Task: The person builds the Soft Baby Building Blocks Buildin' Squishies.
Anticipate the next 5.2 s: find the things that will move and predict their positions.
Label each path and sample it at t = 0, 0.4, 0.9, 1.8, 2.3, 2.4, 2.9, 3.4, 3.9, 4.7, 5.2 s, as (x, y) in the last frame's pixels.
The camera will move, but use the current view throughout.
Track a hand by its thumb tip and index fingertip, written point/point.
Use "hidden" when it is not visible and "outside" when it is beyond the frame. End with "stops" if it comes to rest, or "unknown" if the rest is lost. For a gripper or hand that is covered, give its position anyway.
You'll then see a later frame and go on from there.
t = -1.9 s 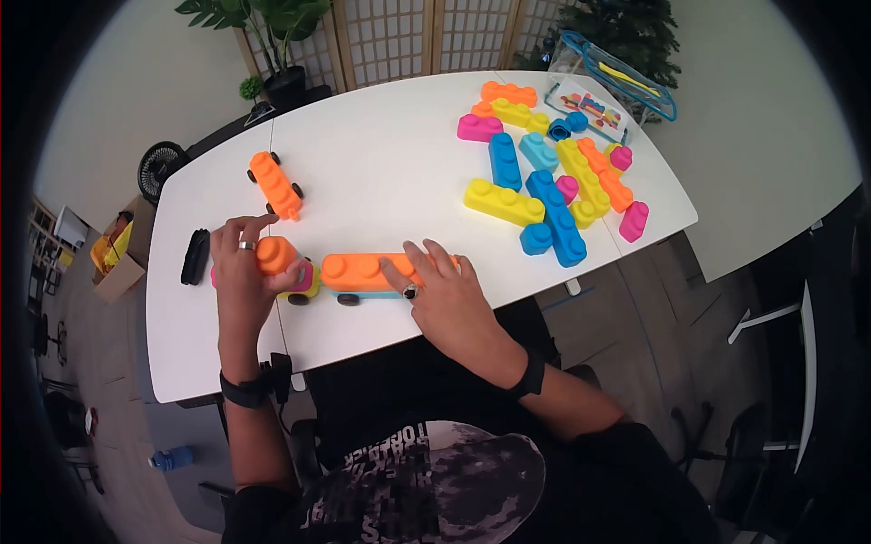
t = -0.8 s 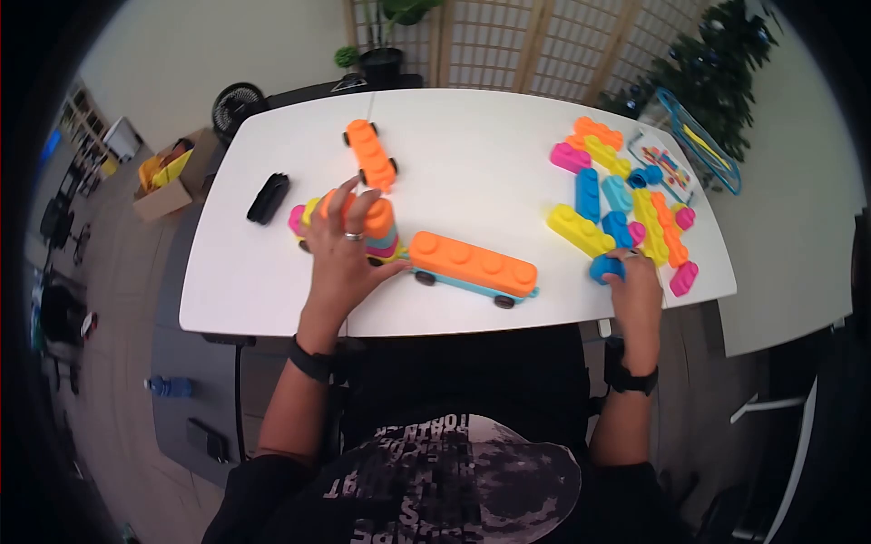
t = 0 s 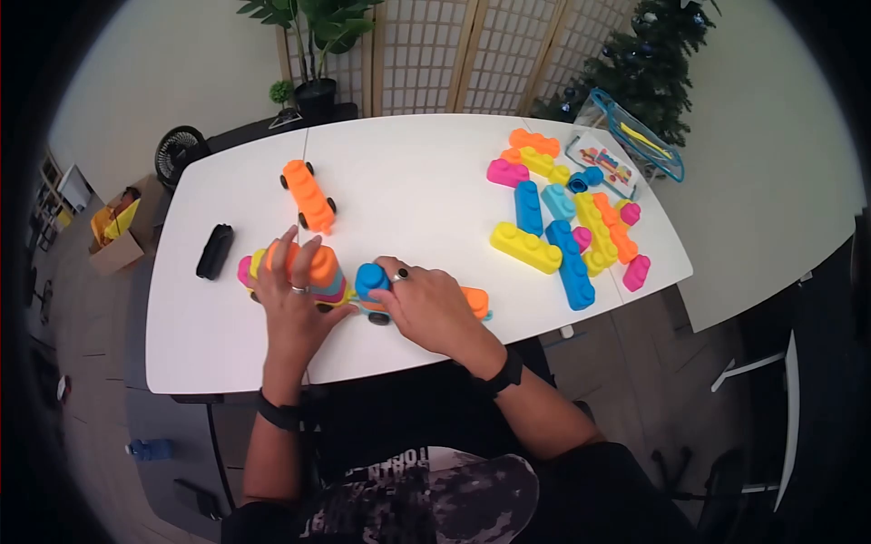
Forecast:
multicolored block train engine: (299, 275) (305, 273) (305, 273) (307, 276) (302, 275) (302, 274) (298, 270) (293, 273) (309, 273) (317, 274) (309, 274)
yellow three-stud block: (525, 248) (519, 243) (523, 246) (434, 290) (434, 298) (440, 310) stops
pink two-stud block: (508, 173) (508, 173) (508, 173) (508, 173) (508, 173) (508, 173) (500, 170) (382, 276) (388, 281) stops
pink two-stud block: (636, 273) (636, 273) (636, 273) (636, 273) (636, 273) (636, 273) (636, 273) (636, 273) (636, 273) (643, 272) (462, 281)
right hand: (378, 295)/(387, 263) (516, 256)/(529, 230) (536, 271)/(541, 238) (475, 313)/(434, 276) (450, 356)/(432, 275) (463, 264)/(466, 206) (509, 177)/(505, 156) (392, 296)/(368, 254) (445, 254)/(439, 190) (637, 270)/(655, 255) (480, 305)/(460, 266)

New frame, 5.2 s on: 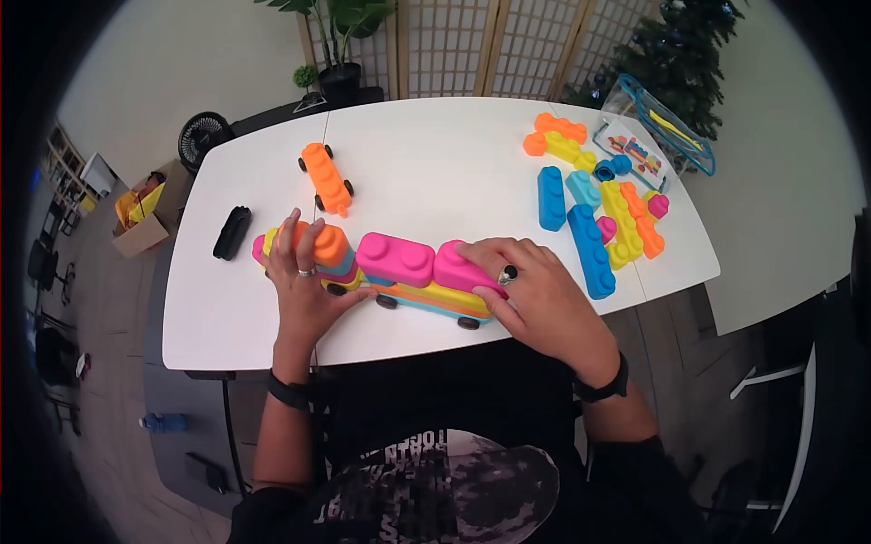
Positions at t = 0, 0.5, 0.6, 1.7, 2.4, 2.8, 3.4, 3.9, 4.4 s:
pink two-stud block: (467, 268) (464, 277) (464, 278) (465, 297) stops
long blue four-stud block: (591, 252) (591, 252) (591, 252) (471, 247) (430, 256) (433, 257) stops
orange one-stud block: (535, 144) (535, 144) (535, 144) (535, 144) (535, 144) (535, 144) (535, 144) (535, 145) (413, 159)
right hand: (486, 294)/(467, 252) (479, 308)/(450, 267) (478, 311)/(456, 269) (530, 293)/(527, 236) (493, 299)/(456, 250) (495, 326)/(459, 249) (538, 264)/(542, 222) (546, 137)/(535, 131) (418, 148)/(431, 134)

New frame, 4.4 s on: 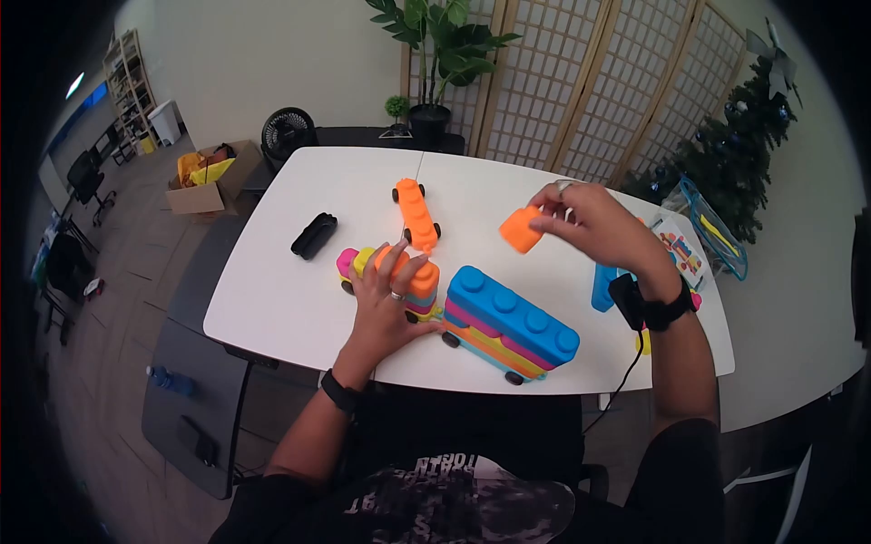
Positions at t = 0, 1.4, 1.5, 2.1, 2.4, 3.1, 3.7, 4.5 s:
multicolored block train engine: (396, 280) (398, 286) (399, 284) (398, 286) (398, 278) (393, 267) (399, 256) (415, 242)
teal wheeled base with orange block: (485, 354) (485, 354) (485, 354) (485, 354) (485, 354) (485, 354) (470, 333) (473, 317)
blue one-stud block: (453, 321) (453, 321) (453, 321) (453, 321) (453, 321) (448, 308) (443, 297) (450, 280)
yellow three-stud block: (499, 351) (499, 351) (499, 351) (499, 351) (499, 351) (499, 351) (487, 331) (489, 315)
pink two-stud block: (471, 321) (471, 321) (471, 321) (471, 321) (471, 321) (471, 321) (458, 295) (461, 276)
pink two-stud block: (527, 355) (527, 355) (527, 355) (527, 355) (527, 355) (527, 355) (509, 331) (510, 315)
long blue four-stud block: (513, 316) (513, 316) (513, 316) (513, 316) (513, 316) (513, 316) (496, 295) (497, 276)
orange one-stud block: (521, 230) (469, 274) (469, 274) (469, 274) (469, 274) (469, 274) (453, 245) (462, 225)
orange wheeled base: (416, 215) (416, 215) (416, 215) (416, 215) (416, 215) (430, 231) (609, 318) (570, 365)
left hand: (443, 329)/(425, 259) (437, 327)/(427, 256) (436, 327)/(426, 255) (446, 332)/(422, 258) (459, 337)/(424, 255) (452, 328)/(422, 255) (444, 307)/(418, 228) (449, 292)/(431, 208)

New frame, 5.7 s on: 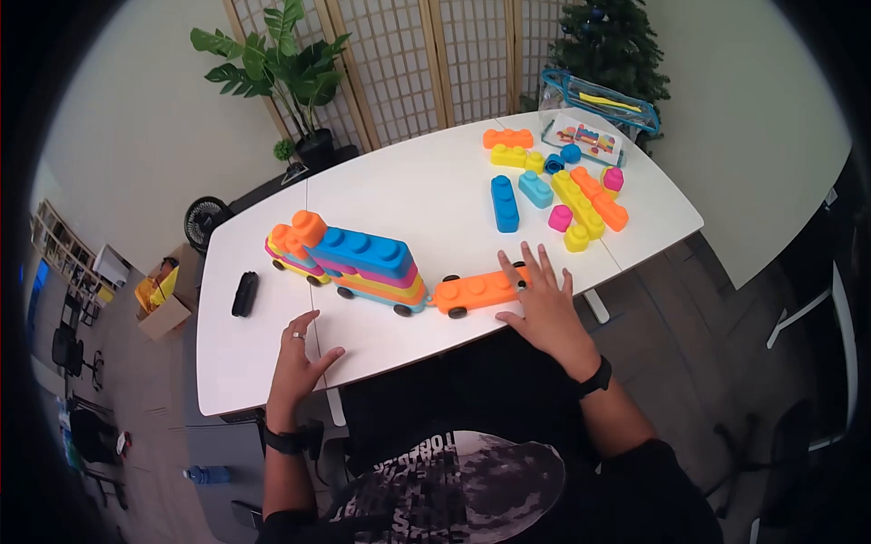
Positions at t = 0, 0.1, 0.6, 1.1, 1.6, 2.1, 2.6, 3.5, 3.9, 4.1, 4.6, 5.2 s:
blue three-stud block: (505, 204) (505, 204) (505, 204) (505, 204) (478, 232) (470, 285) (467, 287) (477, 288) stops
yellow one-stud block: (535, 162) (535, 162) (535, 162) (535, 162) (535, 162) (535, 162) (535, 162) (535, 152) (538, 254) (531, 269) (528, 270) (525, 274)
left hand: (341, 352)/(316, 313) (341, 354)/(318, 320) (340, 346)/(324, 324) (334, 343)/(324, 325) (335, 341)/(321, 326) (338, 342)/(322, 325) (356, 342)/(326, 307) (359, 336)/(342, 315) (390, 354)/(382, 325) (432, 355)/(427, 301) (443, 356)/(435, 301) (445, 355)/(434, 301)
right hand: (503, 318)/(502, 256) (517, 312)/(522, 252) (560, 264)/(576, 243) (513, 224)/(529, 205) (499, 244)/(471, 217) (501, 284)/(458, 266) (491, 287)/(457, 258) (538, 154)/(540, 142) (548, 256)/(543, 236) (544, 271)/(535, 255) (537, 272)/(526, 256) (546, 260)/(537, 235)

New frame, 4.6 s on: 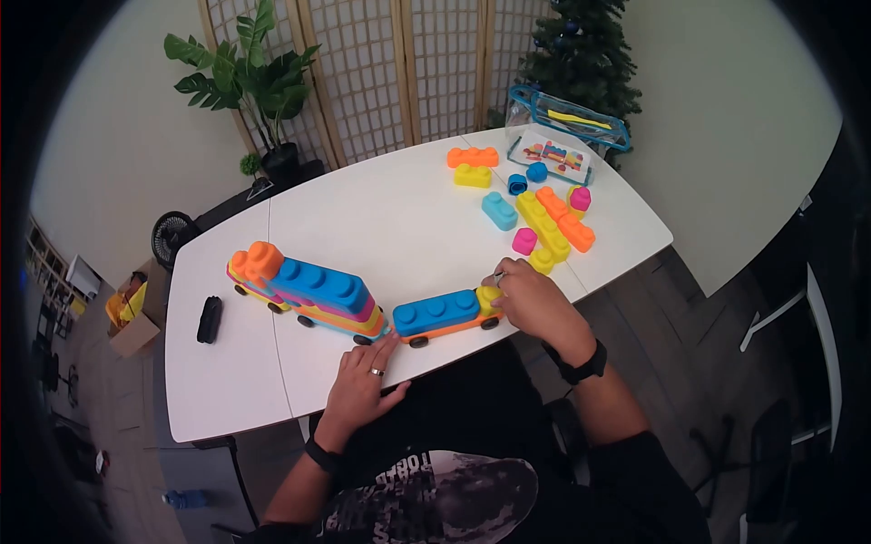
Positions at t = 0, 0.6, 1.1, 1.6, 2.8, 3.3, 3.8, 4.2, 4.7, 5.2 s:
orange two-stud block: (577, 233) (577, 233) (576, 225) (427, 300) (417, 308) stops
orange two-stud block: (553, 204) (553, 204) (553, 204) (553, 204) (552, 202) (516, 191) (476, 290) (479, 299) (475, 300) (472, 290)
right hand: (499, 301)/(487, 284) (507, 289)/(499, 262) (577, 240)/(583, 223) (451, 306)/(428, 281) (555, 202)/(565, 195) (534, 194)/(524, 182) (496, 281)/(477, 279) (503, 296)/(492, 295) (481, 320)/(497, 310) (475, 321)/(473, 280)

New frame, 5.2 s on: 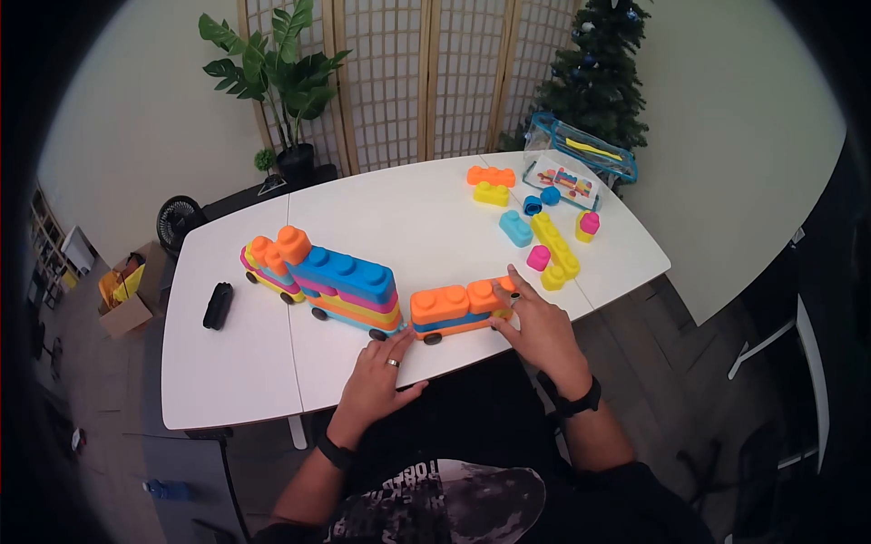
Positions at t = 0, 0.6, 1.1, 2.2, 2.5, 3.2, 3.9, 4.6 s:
yellow two-stud block: (490, 194) (490, 194) (490, 194) (491, 195) (465, 224) (436, 298) stops
yellow one-stud block: (553, 277) (553, 277) (553, 277) (553, 277) (553, 277) (553, 277) (525, 261) (488, 293)
right hand: (493, 324)/(494, 286) (509, 323)/(508, 282) (561, 296)/(570, 284) (495, 205)/(491, 184) (468, 248)/(450, 215) (439, 317)/(413, 267) (537, 267)/(536, 247) (492, 295)/(482, 275)

